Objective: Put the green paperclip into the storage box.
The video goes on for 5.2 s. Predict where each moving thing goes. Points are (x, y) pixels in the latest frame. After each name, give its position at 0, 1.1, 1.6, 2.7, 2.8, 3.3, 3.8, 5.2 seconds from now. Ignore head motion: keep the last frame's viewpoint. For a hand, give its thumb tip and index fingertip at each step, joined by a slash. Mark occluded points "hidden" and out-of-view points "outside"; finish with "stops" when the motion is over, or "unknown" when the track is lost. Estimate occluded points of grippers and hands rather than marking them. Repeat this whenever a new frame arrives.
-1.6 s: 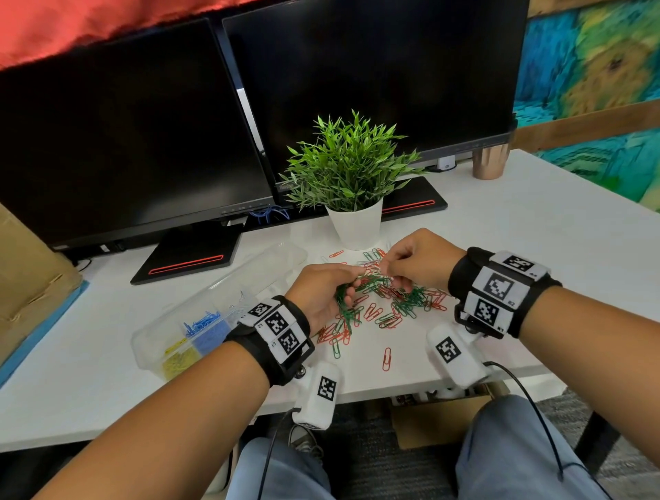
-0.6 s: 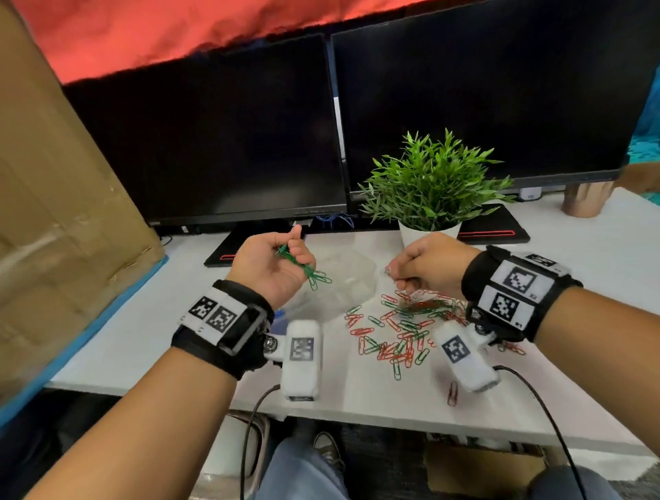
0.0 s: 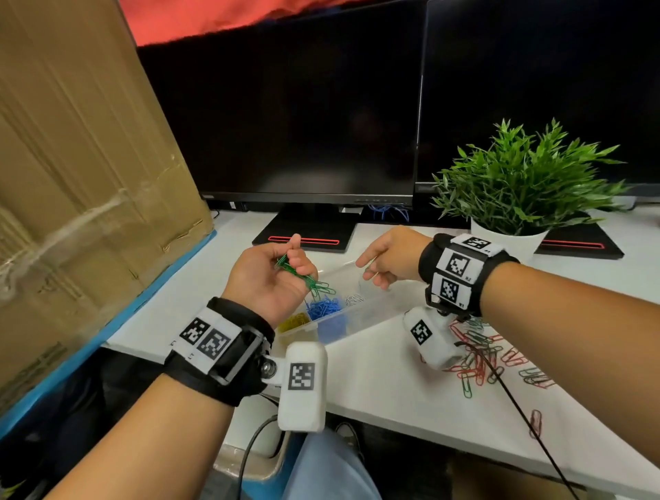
bunch of green paperclips: (303, 276) (397, 246) hidden (428, 295) stops
left hand: (296, 251)/(302, 239) (391, 222)/(403, 212) (416, 225)/(427, 212) (417, 261)/(399, 276) (424, 281)/(399, 280) (399, 299)/(388, 289) (412, 288)/(397, 295) (428, 298)/(411, 296)
right hand: (379, 267)/(365, 269) (549, 318)/(521, 330) (547, 307)/(528, 313) (512, 305)/(494, 314) (541, 350)/(540, 367) (588, 405)/(623, 422) (591, 402)/(631, 422) (595, 399)/(574, 399)

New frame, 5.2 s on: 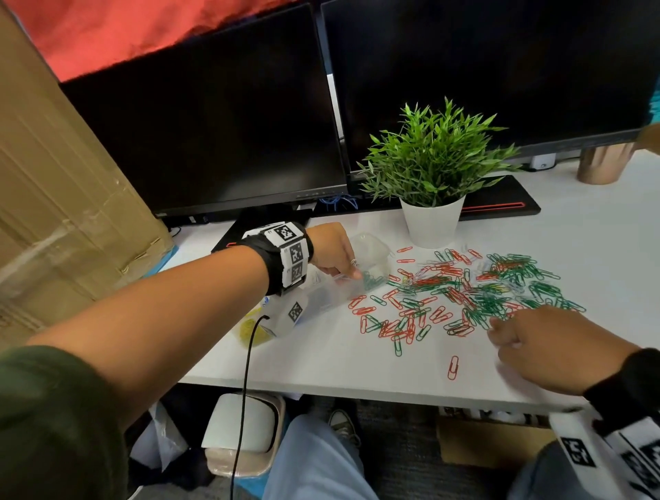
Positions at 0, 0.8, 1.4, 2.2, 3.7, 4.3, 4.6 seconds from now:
left hand: (361, 275)/(347, 276) (357, 269)/(349, 269) (315, 269)/(302, 272) (344, 273)/(339, 277) (324, 254)/(330, 256) (370, 296)/(381, 289) (354, 282)/(359, 276)
right hand: (496, 336)/(488, 341) (503, 337)/(493, 340) (500, 337)/(489, 341) (502, 337)/(482, 344) (504, 337)/(510, 349) (410, 288)/(405, 293) (383, 300)/(384, 285)

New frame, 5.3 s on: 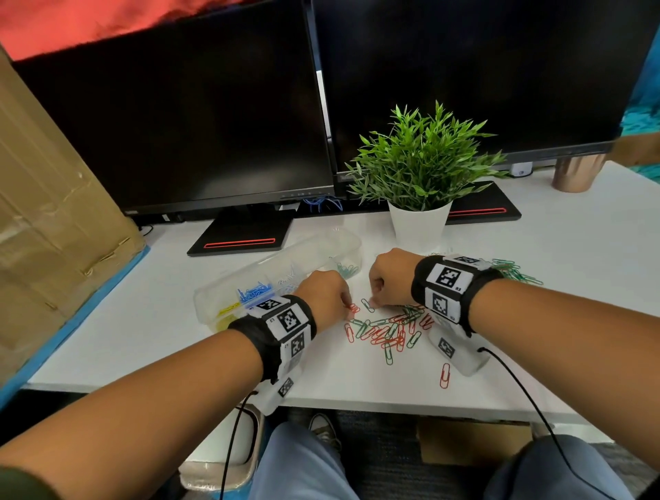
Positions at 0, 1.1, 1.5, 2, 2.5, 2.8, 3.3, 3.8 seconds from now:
bunch of green paperclips: hidden hidden hidden (330, 297) (335, 308) (338, 315) (344, 321) (345, 327)
left hand: (352, 311)/(351, 303) (352, 297)/(351, 288) (338, 284)/(347, 282) (337, 286)/(339, 283) (334, 288)/(340, 295) (342, 290)/(351, 297) (340, 297)/(353, 298) (334, 302)/(352, 304)
right hand: (367, 304)/(380, 298) (393, 289)/(386, 289) (365, 281)/(366, 283) (346, 278)/(341, 280) (376, 324)/(375, 317) (376, 318)/(383, 314) (378, 304)/(378, 306) (390, 317)/(391, 320)

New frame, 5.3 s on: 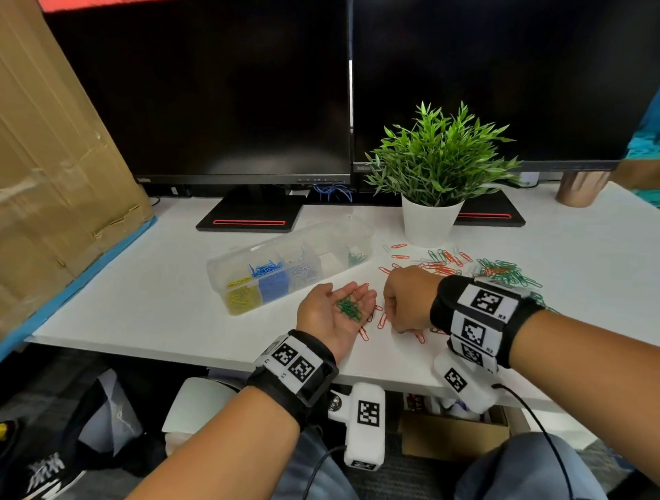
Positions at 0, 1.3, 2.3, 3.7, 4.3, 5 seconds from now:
bunch of green paperclips: (350, 308) (403, 305) (419, 317) (446, 310) (444, 302) (456, 311)
left hand: (337, 284)/(361, 285) (401, 279)/(412, 277) (415, 289)/(437, 289) (446, 287)/(466, 288) (440, 281)/(459, 280) (452, 288)/(474, 292)
right hand: (394, 321)/(393, 308) (495, 270)/(490, 255) (485, 263)/(483, 264) (474, 275)/(474, 278) (530, 272)/(517, 276) (501, 276)/(503, 278)

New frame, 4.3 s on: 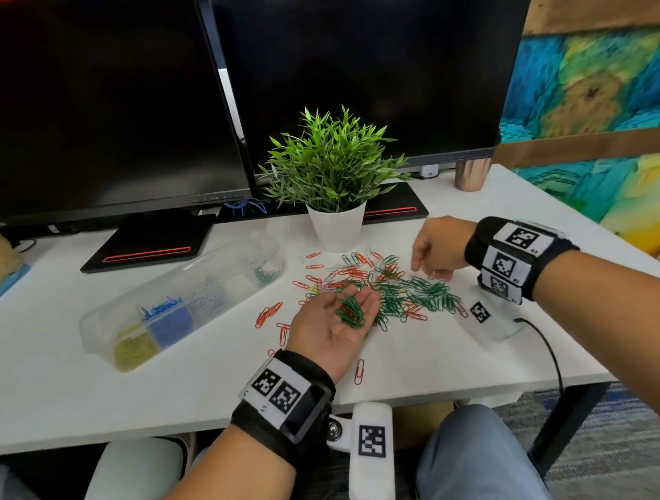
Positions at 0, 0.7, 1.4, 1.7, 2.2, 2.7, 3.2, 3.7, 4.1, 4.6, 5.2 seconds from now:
bunch of green paperclips: (351, 311) (363, 318) (357, 315) (353, 316) (356, 312) (345, 313) (330, 307) (327, 311) stops
left hand: (344, 290)/(362, 286) (357, 295)/(378, 295) (352, 289)/(360, 288) (346, 289)/(357, 288) (346, 287)/(360, 285) (340, 293)/(356, 283) (333, 290)/(341, 284) (320, 283)/(335, 279) (328, 280)/(335, 280) (332, 288)/(338, 286) (336, 281)/(342, 281)
right hand: (429, 265)/(419, 270) (402, 274)/(404, 275) (406, 279)/(411, 275) (406, 284)/(409, 281) (377, 276)/(372, 279) (357, 313)/(338, 309) (340, 305)/(342, 302) (327, 288)/(335, 292) (342, 286)/(338, 291) (351, 274)/(341, 281) (352, 257)/(340, 263)

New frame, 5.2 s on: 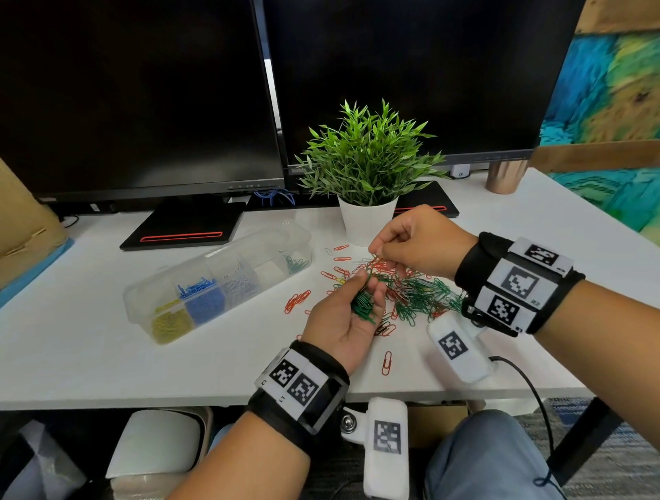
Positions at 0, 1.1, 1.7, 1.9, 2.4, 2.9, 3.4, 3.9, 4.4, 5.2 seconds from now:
bunch of green paperclips: (362, 304) (360, 306) (355, 304) (357, 305) (339, 308) (343, 309) (351, 313) (362, 318) (359, 306) (354, 313)
left hand: (370, 273)/(375, 273) (364, 274)/(370, 273) (361, 274)/(364, 272) (364, 275)/(369, 274) (346, 290)/(353, 277) (346, 287)/(353, 280) (343, 286)/(364, 282) (355, 289)/(378, 289) (356, 279)/(368, 278) (366, 300)/(367, 282)
right hand: (386, 250)/(374, 256) (377, 264)/(373, 274) (367, 270)/(375, 284) (368, 277)/(368, 289) (416, 274)/(422, 282) (415, 291)/(417, 289) (409, 293)/(416, 293) (400, 271)/(396, 272) (390, 273)/(383, 275) (420, 296)/(415, 298)

